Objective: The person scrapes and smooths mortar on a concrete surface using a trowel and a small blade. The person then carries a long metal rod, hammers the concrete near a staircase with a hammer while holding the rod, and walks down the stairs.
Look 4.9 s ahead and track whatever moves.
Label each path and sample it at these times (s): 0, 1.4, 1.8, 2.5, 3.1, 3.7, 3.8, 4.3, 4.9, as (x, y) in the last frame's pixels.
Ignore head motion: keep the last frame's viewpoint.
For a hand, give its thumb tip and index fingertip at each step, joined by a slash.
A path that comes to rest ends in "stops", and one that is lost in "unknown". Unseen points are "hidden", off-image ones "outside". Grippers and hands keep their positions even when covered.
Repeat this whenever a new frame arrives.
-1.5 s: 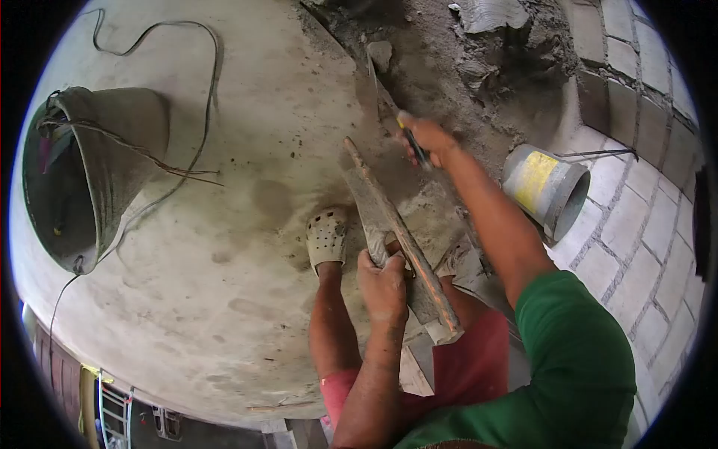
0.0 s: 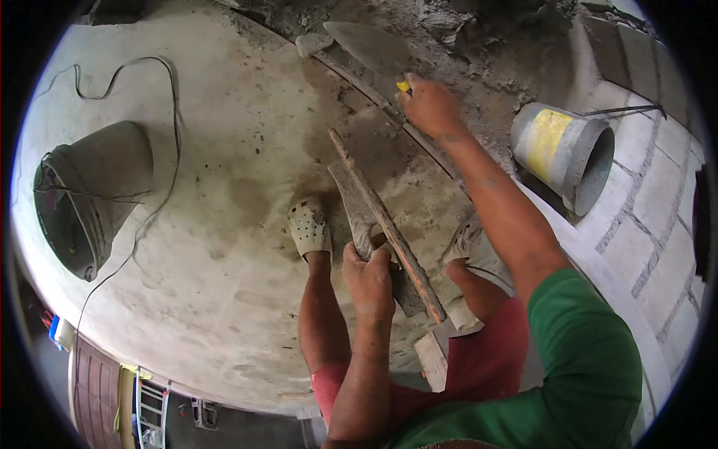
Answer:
pointed steel trowel with yellow and black handle: (379, 56) (369, 52) (389, 68) (307, 156) (307, 156) (307, 156) (307, 156) (316, 156) (399, 88)
wooden plastering float: (381, 222) (370, 233) (376, 231) (333, 235) (334, 227) (348, 228) (349, 227) (338, 246) (357, 244)
small grey concrete chunk: (314, 44) (314, 44) (314, 44) (319, 71) (338, 63) (337, 70) (344, 70) stops
left hand: (382, 250)/(375, 241) (368, 255)/(362, 247) (375, 255)/(367, 246) (336, 248)/(328, 244) (341, 249)/(339, 238) (354, 252)/(347, 243) (356, 251)/(347, 242) (358, 263)/(345, 251) (359, 259)/(350, 249)
right hand: (402, 91)/(408, 75) (400, 67)/(406, 56) (423, 96)/(433, 80) (310, 93)/(325, 65) (342, 71)/(348, 55) (348, 72)/(352, 65) (352, 74)/(349, 63) (349, 204)/(364, 198) (390, 113)/(405, 92)

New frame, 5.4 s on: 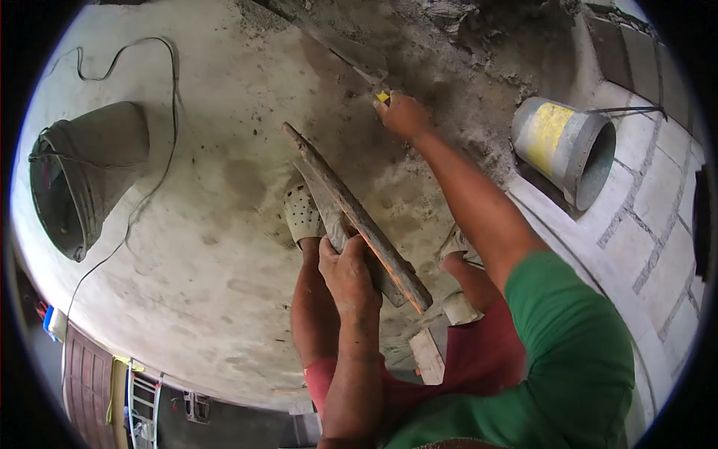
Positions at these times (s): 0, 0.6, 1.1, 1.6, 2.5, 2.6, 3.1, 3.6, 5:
pointed steel trowel with yellow and black handle: (365, 64) (378, 54) (380, 62) (391, 92) (394, 96) (396, 77) (382, 73) (372, 55) (307, 32)
wooden plastering float: (352, 219) (353, 211) (361, 209) (349, 215) (356, 222) (354, 222) (347, 214) (354, 210) (347, 203)
left hand: (358, 234)/(351, 225) (360, 230)/(354, 221) (366, 227)/(360, 220) (353, 233)/(346, 225) (362, 241)/(357, 234) (361, 241)/(356, 233) (351, 234)/(346, 224) (360, 231)/(356, 221) (347, 224)/(344, 219)
right hand: (377, 104)/(393, 100) (382, 84)/(394, 86) (394, 95)/(405, 96) (407, 124)/(417, 130) (413, 125)/(423, 132) (407, 109)/(412, 118) (406, 110)/(409, 114) (378, 84)/(388, 90) (331, 60)/(348, 65)

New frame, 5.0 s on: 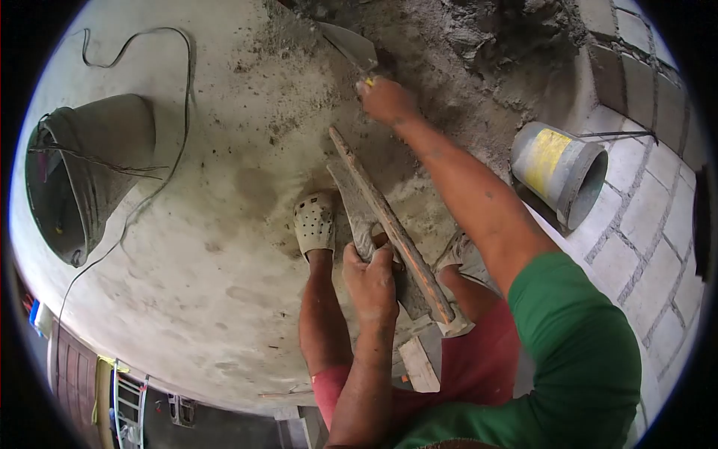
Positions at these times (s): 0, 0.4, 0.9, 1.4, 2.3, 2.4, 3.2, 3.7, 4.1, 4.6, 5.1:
pointed steel trowel with yellow and black handle: (355, 52) (370, 63) (391, 70) (399, 77) (433, 129) (435, 126) (476, 157) (479, 201) (484, 196) (498, 245) (464, 212)
wooden plastering float: (384, 226) (382, 229) (394, 235) (403, 234) (427, 239) (430, 243) (438, 242) (426, 252) (434, 255) (424, 264) (431, 269)
left hand: (385, 245)/(379, 240) (384, 247)/(377, 238) (400, 252)/(392, 242) (405, 250)/(395, 242) (430, 250)/(419, 242) (433, 249)/(422, 242) (442, 247)/(428, 242) (427, 260)/(416, 253) (436, 262)/(423, 252) (426, 273)/(415, 262) (434, 275)/(425, 262)
right hand: (362, 79)/(375, 85) (377, 97)/(387, 100) (405, 92)/(416, 92) (417, 113)/(425, 114) (453, 154)/(459, 151) (442, 151)/(450, 151) (477, 184)/(482, 184) (481, 223)/(487, 221) (485, 222)/(490, 223) (485, 252)/(490, 254) (434, 233)/(436, 233)

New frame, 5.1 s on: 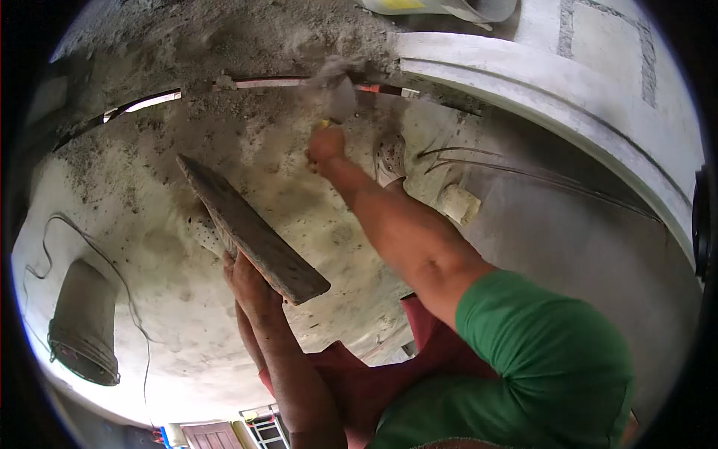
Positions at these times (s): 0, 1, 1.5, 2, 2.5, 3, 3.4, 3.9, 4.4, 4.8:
pointed steel trowel with yellow and black handle: (339, 101) (443, 109) (439, 117) (428, 111) (357, 101) (337, 97) (387, 108) (294, 103) (333, 68) (281, 76)
wooden plastering float: (252, 232) (254, 230) (276, 215) (286, 211) (285, 212) (260, 227) (258, 235) (252, 240) (230, 241) (235, 235)
left hand: (252, 240)/(245, 227) (250, 238)/(240, 228) (264, 220)/(266, 212) (274, 213)/(271, 207) (277, 212)/(276, 207) (251, 231)/(251, 226) (252, 239)/(249, 232) (245, 243)/(243, 236) (223, 247)/(223, 242) (229, 243)/(229, 237)
right hand: (319, 150)/(324, 148) (427, 125)/(424, 127) (423, 147)/(430, 145) (419, 136)/(423, 139) (361, 141)/(368, 142) (307, 130)/(320, 126) (345, 134)/(354, 133) (292, 150)/(296, 145) (350, 108)/(357, 90) (304, 113)/(309, 93)

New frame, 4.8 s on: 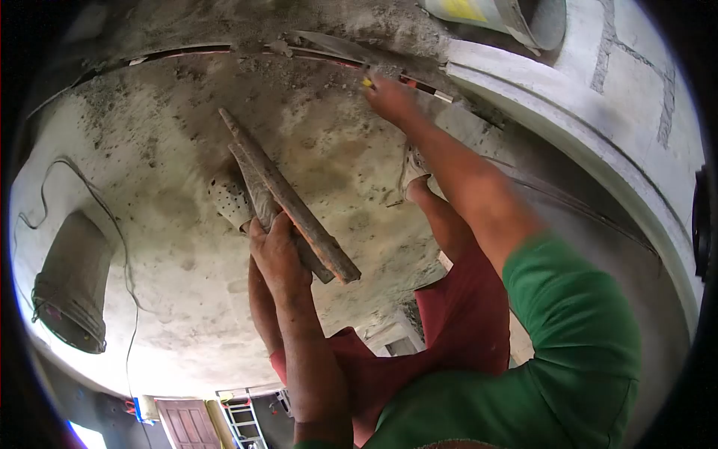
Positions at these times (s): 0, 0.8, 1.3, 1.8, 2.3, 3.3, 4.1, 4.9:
pointed steel trowel with yellow and black handle: (346, 53) (352, 79) (306, 57) (332, 28) (363, 51) (332, 37) (336, 27) (290, 56)
wooden plastering float: (285, 199) (301, 184) (283, 187) (269, 189) (250, 197) (287, 181) (272, 181) (288, 181)
left hand: (281, 206)/(275, 201) (303, 196)/(297, 192) (287, 198)/(282, 194) (274, 202)/(271, 196) (251, 209)/(250, 203) (290, 192)/(283, 189) (275, 194)/(272, 188) (285, 190)/(279, 184)
right hand: (364, 93)/(369, 75) (367, 113)/(372, 104) (328, 86)/(335, 74) (363, 49)/(363, 35) (398, 73)/(403, 70) (358, 61)/(369, 52) (383, 39)/(365, 24) (299, 70)/(308, 61)

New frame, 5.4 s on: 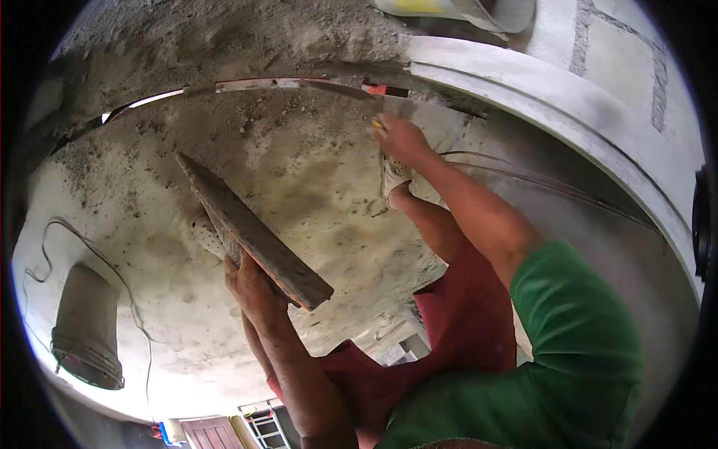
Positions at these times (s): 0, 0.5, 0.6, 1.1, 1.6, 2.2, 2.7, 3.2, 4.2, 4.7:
pointed steel trowel with yellow and black handle: (353, 95) (360, 102) (364, 92) (378, 93) (439, 110) (386, 106) (354, 103) (185, 106) (78, 129) (214, 163)
wooden plastering float: (254, 233) (247, 239) (239, 242) (245, 244) (261, 237) (240, 244) (213, 255) (213, 252) (192, 257) (200, 278)
left hand: (249, 240)/(245, 236) (242, 249)/(239, 240) (233, 252)/(231, 245) (236, 248)/(234, 242) (253, 243)/(249, 240) (237, 252)/(233, 247) (213, 265)/(210, 258) (216, 264)/(213, 256) (199, 276)/(200, 270) (212, 286)/(203, 274)
right hand: (373, 130)/(379, 120) (383, 145)/(387, 137) (387, 138)/(389, 131) (408, 133)/(413, 121) (428, 147)/(434, 146) (362, 138)/(370, 137) (335, 155)/(339, 149) (219, 158)/(227, 130) (89, 133)/(84, 116) (244, 197)/(249, 184)

